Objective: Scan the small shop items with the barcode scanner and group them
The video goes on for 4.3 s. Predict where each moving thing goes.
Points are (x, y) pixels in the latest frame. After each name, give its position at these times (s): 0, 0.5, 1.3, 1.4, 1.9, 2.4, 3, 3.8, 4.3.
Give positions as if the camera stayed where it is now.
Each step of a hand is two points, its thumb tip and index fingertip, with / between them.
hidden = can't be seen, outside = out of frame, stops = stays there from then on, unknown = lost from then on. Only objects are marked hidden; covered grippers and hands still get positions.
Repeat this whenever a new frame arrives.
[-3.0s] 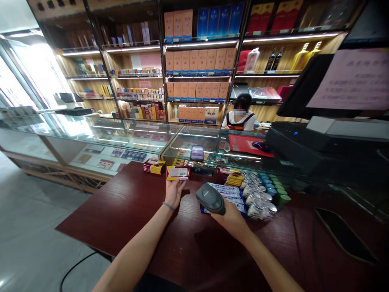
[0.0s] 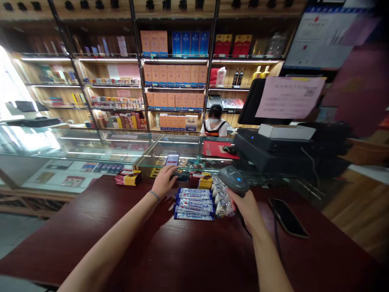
dark grey barcode scanner: (233, 179) (251, 178) (238, 180) (232, 181) (188, 202) (184, 206) (186, 204) (188, 204) (190, 203)
yellow and red snack packet: (202, 175) (205, 176) (180, 173) (170, 176) (157, 183) (156, 182) (154, 182) (128, 174) (129, 173)
left hand: (176, 176)/(178, 167) (202, 184)/(209, 175) (179, 179)/(176, 172) (170, 179)/(165, 175) (158, 185)/(154, 185) (157, 185)/(153, 184) (153, 184)/(150, 188) (127, 181)/(130, 178) (131, 180)/(132, 177)
right hand: (224, 188)/(230, 199) (242, 187)/(245, 197) (228, 188)/(233, 199) (223, 189)/(228, 201) (187, 213)/(186, 196) (184, 217)/(182, 200) (186, 216)/(183, 199) (187, 213)/(186, 198) (189, 213)/(189, 198)

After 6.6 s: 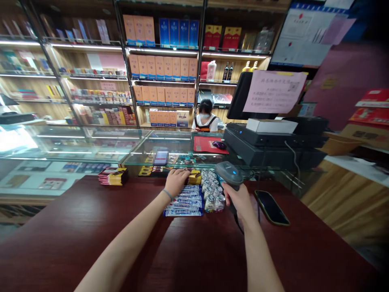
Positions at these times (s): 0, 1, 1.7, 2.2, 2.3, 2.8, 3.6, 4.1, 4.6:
dark grey barcode scanner: (229, 174) (175, 199) (174, 202) (175, 200) (176, 200) (176, 200) (178, 200) (178, 199) (189, 191)
yellow and red snack packet: (191, 172) (143, 181) (142, 182) (133, 176) (128, 174) (110, 172) (116, 171) (116, 170) (112, 170)
left hand: (186, 178)/(192, 173) (143, 184)/(139, 183) (142, 183)/(139, 183) (132, 180)/(130, 181) (126, 178)/(125, 179) (104, 177)/(110, 171) (117, 176)/(122, 172) (115, 179)/(120, 169) (135, 175)/(137, 168)
right hand: (220, 182)/(226, 189) (173, 209)/(174, 195) (174, 215)/(172, 200) (174, 210)/(174, 197) (175, 210)/(175, 198) (175, 210)/(175, 197) (177, 209)/(177, 195) (176, 208)/(177, 196) (184, 202)/(187, 191)

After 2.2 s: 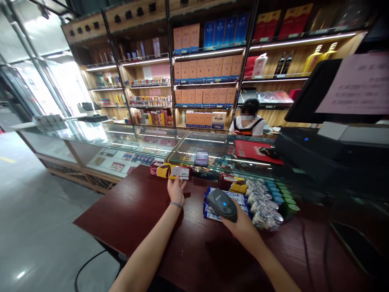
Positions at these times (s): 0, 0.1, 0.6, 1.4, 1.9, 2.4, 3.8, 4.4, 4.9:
dark grey barcode scanner: (222, 204) (223, 204) (223, 205) (224, 205) (225, 204) (241, 198) (280, 192) (237, 199) (215, 212)
yellow and red snack packet: (179, 172) (176, 169) (161, 165) (164, 165) (164, 164) stops
yellow and red snack packet: (235, 180) (235, 180) (235, 180) (235, 180) (235, 180) (235, 180) (237, 181) (180, 177) (177, 177)
left hand: (179, 175)/(176, 175) (174, 173)/(172, 173) (157, 169)/(161, 164) (164, 169)/(168, 166) (163, 172)/(167, 163) (181, 171)/(182, 165) (226, 184)/(233, 180) (182, 181)/(177, 178) (179, 181)/(174, 180)
right hand: (221, 215)/(220, 201) (222, 214)/(221, 201) (222, 214)/(221, 201) (223, 214)/(222, 199) (223, 213)/(223, 201) (235, 209)/(237, 198) (270, 201)/(279, 208) (229, 208)/(232, 201) (216, 224)/(214, 202)

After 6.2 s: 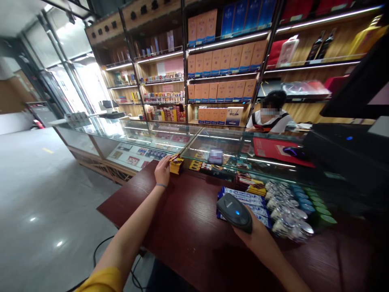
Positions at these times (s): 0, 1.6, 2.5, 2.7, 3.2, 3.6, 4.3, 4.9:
dark grey barcode scanner: (235, 213) (288, 200) (316, 201) (323, 201) (270, 203) (237, 212) (238, 210) (241, 209)
yellow and red snack packet: (252, 182) (252, 182) (256, 183) (251, 182) (201, 172) (198, 174) (194, 171) (177, 160)
left hand: (171, 163)/(171, 158) (210, 171)/(214, 168) (253, 190)/(260, 188) (246, 186)/(253, 182) (201, 177)/(197, 175) (198, 177)/(194, 176) (193, 175)/(190, 177) (173, 164)/(176, 161)
right hand: (233, 223)/(233, 204) (275, 208)/(278, 209) unknown

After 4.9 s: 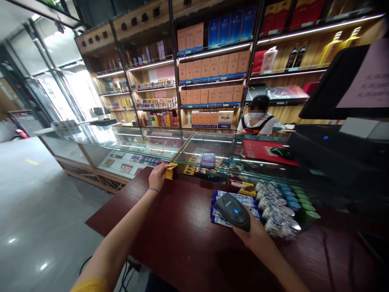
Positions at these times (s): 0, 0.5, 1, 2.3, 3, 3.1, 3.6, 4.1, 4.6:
dark grey barcode scanner: (233, 211) (233, 211) (235, 210) (324, 199) (312, 198) (306, 198) (236, 210) (227, 215) (229, 213)
yellow and red snack packet: (243, 185) (243, 185) (243, 185) (248, 186) (217, 175) (205, 180) (189, 181) (189, 180) (182, 175)
left hand: (166, 170)/(169, 167) (166, 171)/(171, 167) (168, 174)/(171, 164) (248, 194)/(251, 188) (213, 181)/(213, 176) (202, 181)/(200, 177) (188, 183)/(185, 184) (187, 183)/(185, 183) (179, 179)/(178, 179)
right hand: (232, 222)/(231, 206) (232, 222)/(231, 205) (233, 221)/(233, 205) (306, 206)/(315, 216) (294, 204)/(303, 220) (288, 204)/(296, 222) (232, 220)/(235, 204) (229, 229)/(225, 211) (229, 225)/(227, 209)

